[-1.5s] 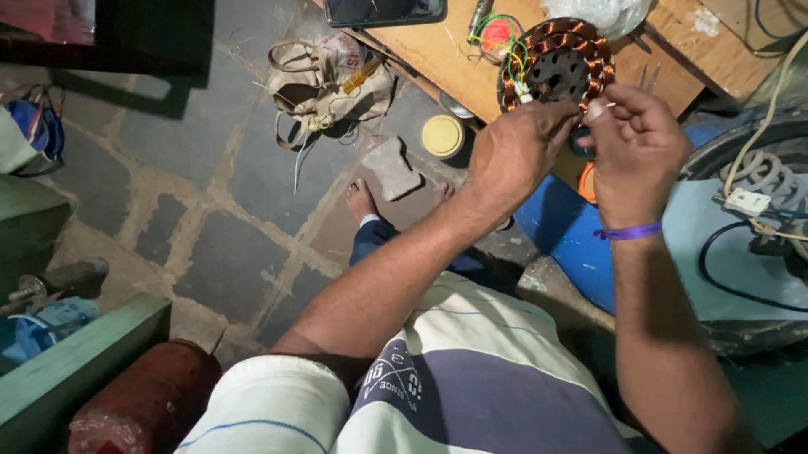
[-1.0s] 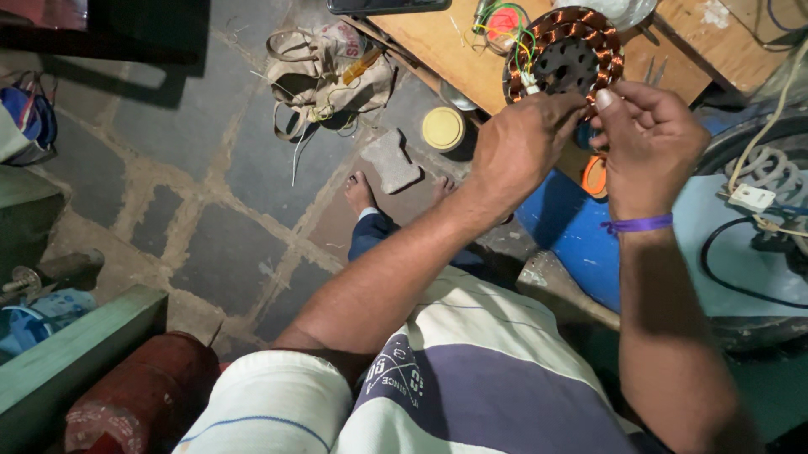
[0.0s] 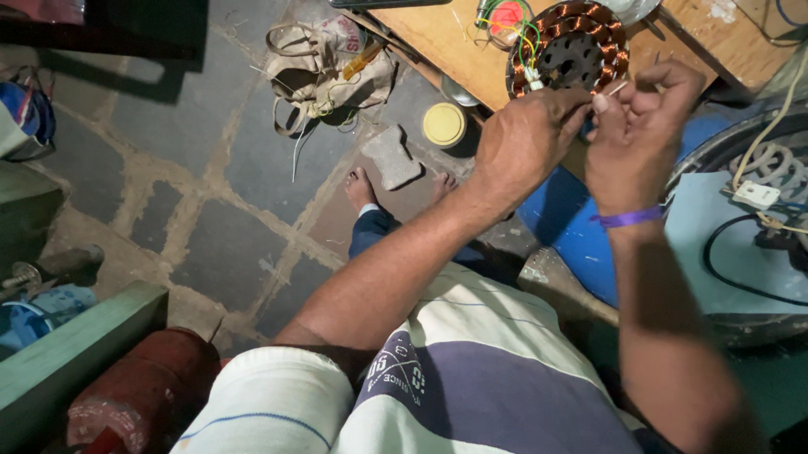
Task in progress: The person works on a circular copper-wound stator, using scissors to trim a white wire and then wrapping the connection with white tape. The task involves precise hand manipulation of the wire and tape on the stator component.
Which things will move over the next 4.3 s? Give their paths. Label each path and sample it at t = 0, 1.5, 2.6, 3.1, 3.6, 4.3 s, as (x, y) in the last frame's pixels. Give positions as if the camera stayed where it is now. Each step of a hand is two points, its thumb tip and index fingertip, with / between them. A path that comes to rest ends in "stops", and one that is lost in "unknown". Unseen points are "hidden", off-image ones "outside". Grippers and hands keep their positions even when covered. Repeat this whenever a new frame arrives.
left hand: (587, 110)/(585, 95) (588, 99)/(591, 78) (592, 106)/(601, 77) stops
right hand: (604, 104)/(638, 86) (621, 81)/(662, 55) (616, 91)/(612, 94) (616, 91)/(615, 97) (606, 92)/(612, 90) (645, 94)/(685, 63)

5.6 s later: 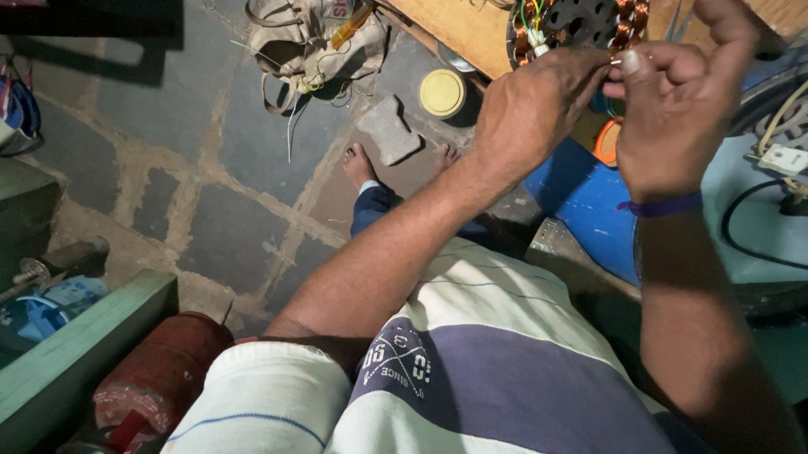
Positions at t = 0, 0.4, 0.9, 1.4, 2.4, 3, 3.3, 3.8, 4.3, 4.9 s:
short thin white wire sleeve: (620, 62) (615, 59) (621, 58) (627, 56) (631, 58) (644, 50) (627, 60) (623, 60) (622, 60) (637, 54)
right hand: (637, 81)/(700, 20) (632, 79)/(688, 24) (626, 81)/(681, 21) (627, 79)/(681, 23) (626, 87)/(701, 19) (631, 69)/(678, 48) (642, 49)/(646, 35) (640, 58)/(681, 25) (641, 73)/(699, 25) (637, 77)/(704, 25)

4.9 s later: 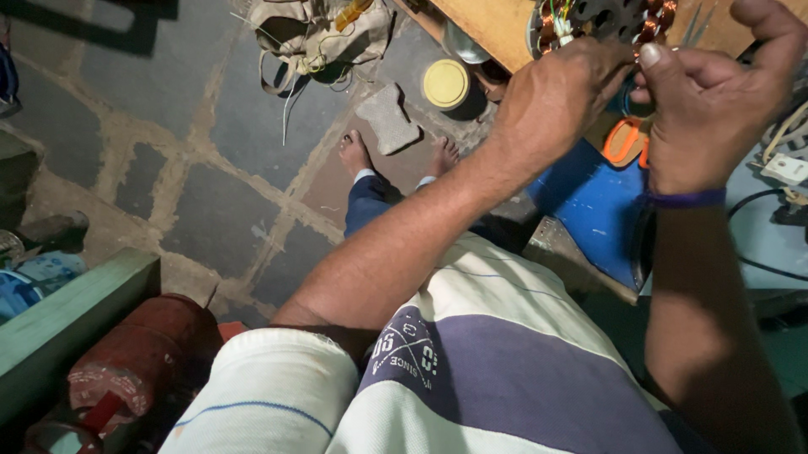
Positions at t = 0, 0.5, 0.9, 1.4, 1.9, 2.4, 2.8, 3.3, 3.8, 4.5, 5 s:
short thin white wire sleeve: (656, 52) (656, 53) (655, 51) (651, 55) (643, 59) (638, 53) (634, 54) (632, 53) (631, 57) (638, 65) (627, 64)
left hand: (626, 73)/(630, 48) (624, 72)/(627, 50) (624, 72)/(623, 51) (620, 73)/(622, 56) (621, 75)/(628, 54) (619, 73)/(626, 48) (608, 77)/(628, 47) (597, 87)/(623, 53) (613, 74)/(620, 52) (616, 75)/(638, 54) (584, 65)/(596, 38)
right hand: (655, 75)/(727, 24) (657, 74)/(722, 33) (657, 69)/(726, 31) (650, 73)/(718, 40) (655, 53)/(664, 48) (646, 61)/(652, 46) (626, 76)/(641, 48) (652, 72)/(647, 60) (658, 71)/(651, 68) (658, 71)/(649, 64) (647, 70)/(643, 65)

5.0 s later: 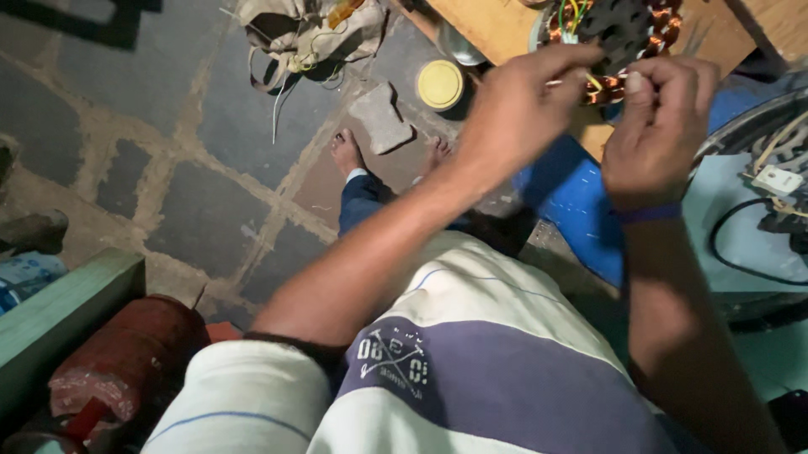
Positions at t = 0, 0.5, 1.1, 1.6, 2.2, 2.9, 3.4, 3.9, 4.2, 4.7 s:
short thin white wire sleeve: (622, 76) (604, 73) (614, 72) (607, 80) hidden hidden hidden hidden hidden hidden
left hand: (579, 75)/(592, 48) (551, 99)/(560, 57) (571, 98)/(596, 63) (583, 103)/(595, 61) (576, 108)/(597, 64) (580, 119)/(595, 63) (574, 114)/(598, 54) (564, 108)/(593, 64) (565, 116)/(591, 66) (569, 116)/(592, 53)
right hand: (642, 82)/(638, 77) (627, 86)/(623, 77) (629, 71)/(620, 73) (630, 88)/(623, 79) (616, 96)/(614, 82) (616, 92)/(619, 89) (640, 93)/(635, 79) (632, 97)/(689, 44) (622, 89)/(688, 21) (616, 106)/(653, 70)

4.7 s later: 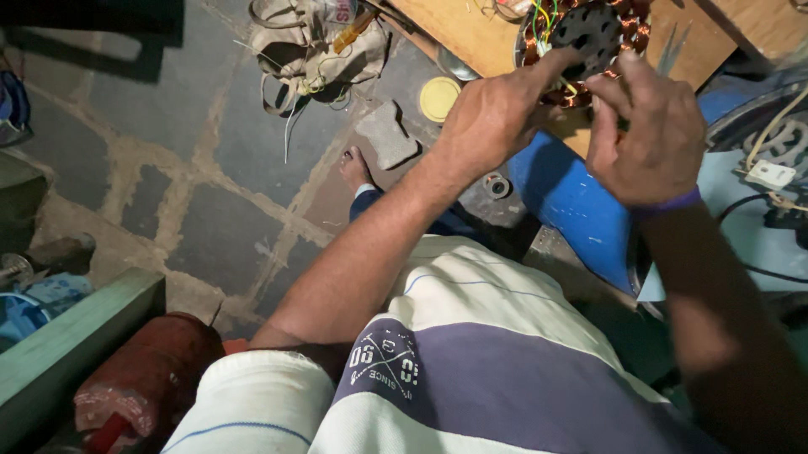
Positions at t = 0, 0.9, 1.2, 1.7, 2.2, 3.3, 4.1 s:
circular copper-wound stator: (583, 40) (583, 66) (584, 68) (584, 48) (565, 73) stops
left hand: (556, 115)/(572, 52) (544, 129)/(530, 45) (546, 129)/(523, 39) (532, 100)/outside (520, 162)/(524, 53) (538, 177)/(558, 179) (576, 133)/(576, 117)
right hand: (600, 102)/(627, 65) (649, 38)/(646, 12) (643, 43)/(644, 18) (651, 39)/(652, 17) (653, 90)/(656, 63) (608, 224)/(608, 218) (616, 124)/(629, 103)

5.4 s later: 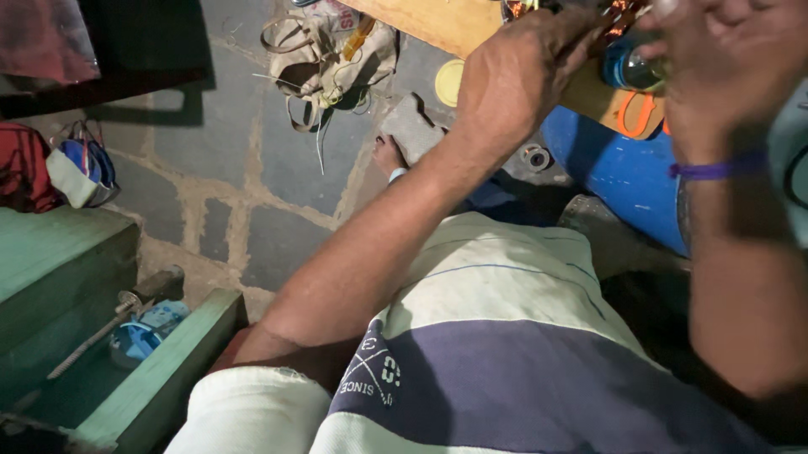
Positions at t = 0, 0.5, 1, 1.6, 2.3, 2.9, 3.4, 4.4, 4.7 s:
left hand: (595, 39)/(594, 11) (594, 34)/(592, 8) (594, 35)/(593, 10) (593, 38)/(592, 9) (591, 37)/(589, 11) (594, 39)/(598, 9) (594, 44)/(594, 16) (590, 53)/(598, 28) (588, 51)/(592, 26)
right hand: (675, 20)/(672, 10) (649, 12)/outside (646, 11)/(639, 3) (644, 14)/(630, 9) (644, 13)/(633, 3) (638, 13)/(633, 7) (634, 58)/(629, 26) (650, 44)/(652, 15) (678, 29)/(683, 12)

